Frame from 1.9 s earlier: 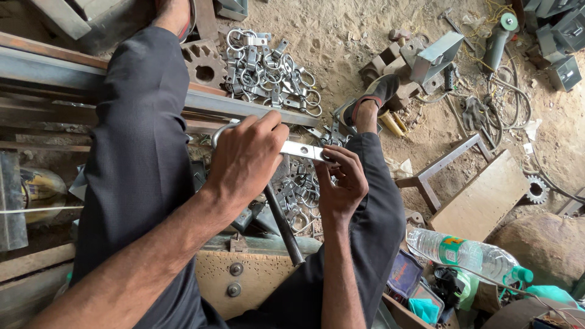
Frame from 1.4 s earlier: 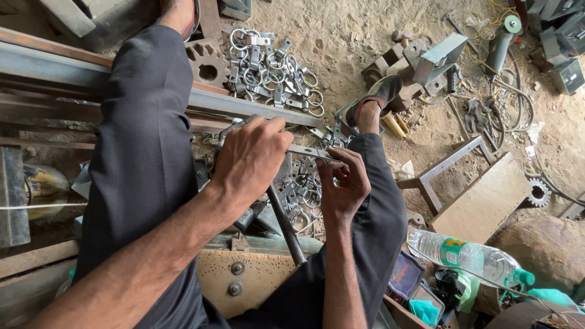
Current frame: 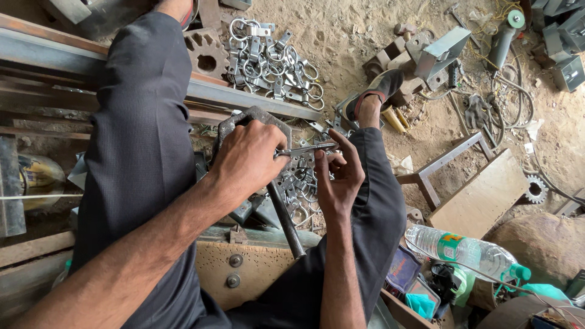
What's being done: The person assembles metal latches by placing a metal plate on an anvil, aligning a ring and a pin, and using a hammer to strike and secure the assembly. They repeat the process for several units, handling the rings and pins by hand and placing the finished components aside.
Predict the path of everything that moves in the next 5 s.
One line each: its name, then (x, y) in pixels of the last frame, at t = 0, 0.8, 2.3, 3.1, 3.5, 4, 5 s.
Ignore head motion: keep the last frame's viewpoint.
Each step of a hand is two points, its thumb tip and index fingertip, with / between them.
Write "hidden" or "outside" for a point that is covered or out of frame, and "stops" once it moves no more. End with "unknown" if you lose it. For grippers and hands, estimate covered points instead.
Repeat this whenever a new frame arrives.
metal latch bar with ring: (287, 153) (287, 147) (277, 136) (254, 117) (255, 135) (250, 148) (248, 137)
metal-handled hammer: (279, 206) (279, 206) (279, 206) (281, 165) (302, 153) (315, 153) (310, 151)
left hand: (283, 159)/(281, 147) (284, 157)/(280, 146) (278, 141)/(268, 141) (241, 132)/(237, 111) (243, 168)/(250, 116) (233, 175)/(229, 126) (229, 157)/(220, 134)
right hand: (318, 152)/(332, 132) (313, 148)/(333, 134) (323, 149)/(326, 151) (273, 180)/(286, 151) (295, 175)/(312, 139) (306, 174)/(322, 143) (303, 168)/(320, 138)

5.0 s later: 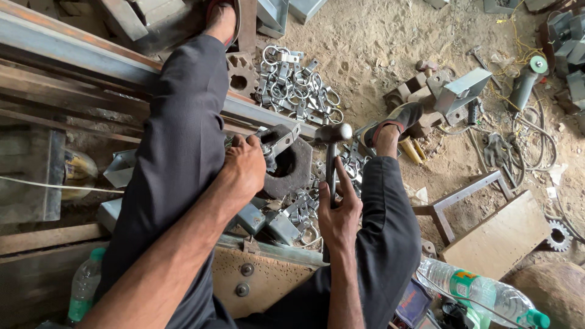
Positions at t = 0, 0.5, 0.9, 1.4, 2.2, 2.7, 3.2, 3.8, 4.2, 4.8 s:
metal latch bar with ring: (271, 152) (269, 154) (264, 158) (270, 151) (301, 120) (316, 159) (306, 169) (304, 170) (308, 167) (312, 177)
metal-handled hammer: (331, 170) (329, 164) (301, 166) (299, 170) (286, 199) (294, 216) stops
left hand: (252, 169)/(246, 147) (245, 171)/(245, 130) (246, 175)/(237, 129) (262, 169)/(256, 147) (304, 126)/(294, 130) (315, 162)/(300, 160) (303, 174)/(289, 168) (301, 175)/(285, 169) (301, 174)/(287, 168) (304, 183)/(304, 164)
right hand: (321, 185)/(340, 158) (319, 185)/(341, 157) (298, 185)/(311, 153) (295, 187)/(304, 155) (287, 197)/(306, 160) (321, 173)/(339, 150) (323, 177)/(322, 164) (320, 176)/(324, 169) (322, 171)/(328, 167) (333, 176)/(351, 153)

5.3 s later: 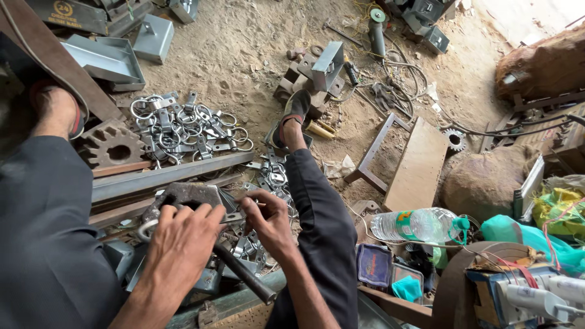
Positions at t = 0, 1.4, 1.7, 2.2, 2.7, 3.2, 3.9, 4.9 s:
metal latch bar with ring: (219, 220) (212, 230) (200, 217) (204, 214) (208, 220) (205, 217) (212, 216) (171, 197)
small metal plate end piece: hidden hidden (244, 216) (248, 203) (238, 197) (237, 202) (238, 199) hidden
left hand: (217, 227)/(215, 216) (212, 231)/(196, 235) (203, 219)/(189, 238) (222, 221)/(217, 212) (218, 226)/(214, 215) (215, 220)/(213, 211) (217, 222)/(215, 202) (171, 205)/(178, 222)
right hand: (244, 203)/(238, 201) (222, 217)/(236, 216) (240, 214)/(243, 225) (262, 192)/(252, 218) (243, 200)/(234, 204) (244, 203)/(235, 203) (232, 204)/(227, 189) outside

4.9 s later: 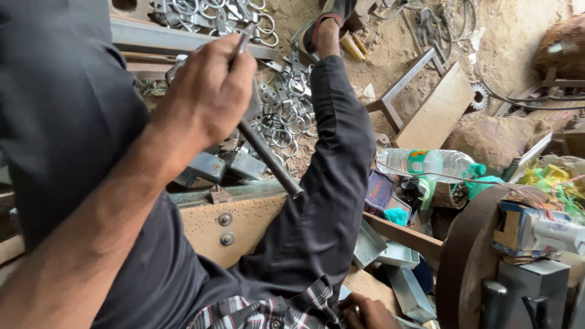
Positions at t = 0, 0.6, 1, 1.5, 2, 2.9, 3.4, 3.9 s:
metal latch bar with ring: (239, 48) (216, 44) (223, 41) (223, 46) (221, 45) (229, 47) stops
left hand: (240, 55)/(237, 82) (229, 43)/(234, 79) (234, 46)/(240, 82) (234, 50)/(234, 85) (233, 49)/(236, 87) (238, 50)/(236, 85) stops
right hand: (347, 313)/(341, 305) (350, 302)/(345, 292) (370, 217)/(375, 210) (382, 180)/(382, 176) (373, 194)/(373, 191) (374, 190)/(378, 190) (375, 194)/(381, 195) (374, 194)/(379, 195)

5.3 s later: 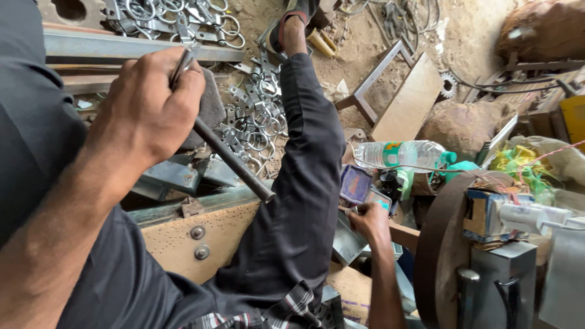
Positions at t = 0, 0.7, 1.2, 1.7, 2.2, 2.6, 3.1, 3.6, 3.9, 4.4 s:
metal latch bar with ring: (182, 68) (196, 80) (193, 86) (176, 114) (186, 106) (192, 101) (183, 105) (185, 102) (186, 106) (174, 93)
metal-handled hammer: (222, 149) (222, 149) (222, 149) (208, 145) (201, 133) (250, 102) (258, 107) (251, 116) (251, 113) (247, 115)
left hand: (190, 67)/(186, 95) (214, 82)/(207, 97) (211, 88)/(202, 105) (160, 128)/(173, 111) (162, 117)/(156, 84) (188, 122)/(172, 81) (219, 138)/(150, 73) (217, 151)/(151, 73) (212, 138)/(163, 82) (177, 112)/(163, 91)
right hand: (350, 212)/(354, 214) (336, 325)/outside (344, 245)/(339, 258) (214, 165)/(227, 140) (207, 161)/(212, 168) (242, 143)/(241, 149) (241, 147)/(242, 150) (250, 151)/(247, 162) (251, 147)/(244, 155) (253, 136)/(242, 156)

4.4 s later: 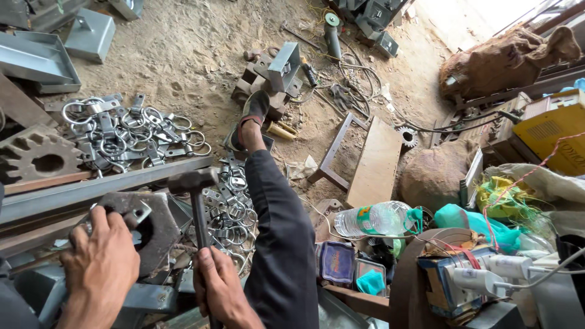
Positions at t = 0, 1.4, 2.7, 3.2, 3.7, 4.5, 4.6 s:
metal latch bar with ring: (126, 222) (9, 216) (114, 233) (115, 250) (115, 246) (110, 229) (116, 229)
metal-handled hammer: (200, 224) (199, 181) (207, 243) (207, 236) (176, 243) (209, 230) (204, 228)
left hand: (131, 240)/(114, 223) outside (131, 246)/(99, 224) (123, 250)/(70, 233) (122, 247)/(70, 232) (95, 226)/(71, 215) (101, 230)/(74, 217)
right hand: (204, 249)/(198, 270) (197, 199)/(196, 217) (210, 265)/(202, 279) (204, 277)/(204, 282) (187, 284)/(194, 282) (205, 262)/(205, 277) (202, 262)/(205, 278)

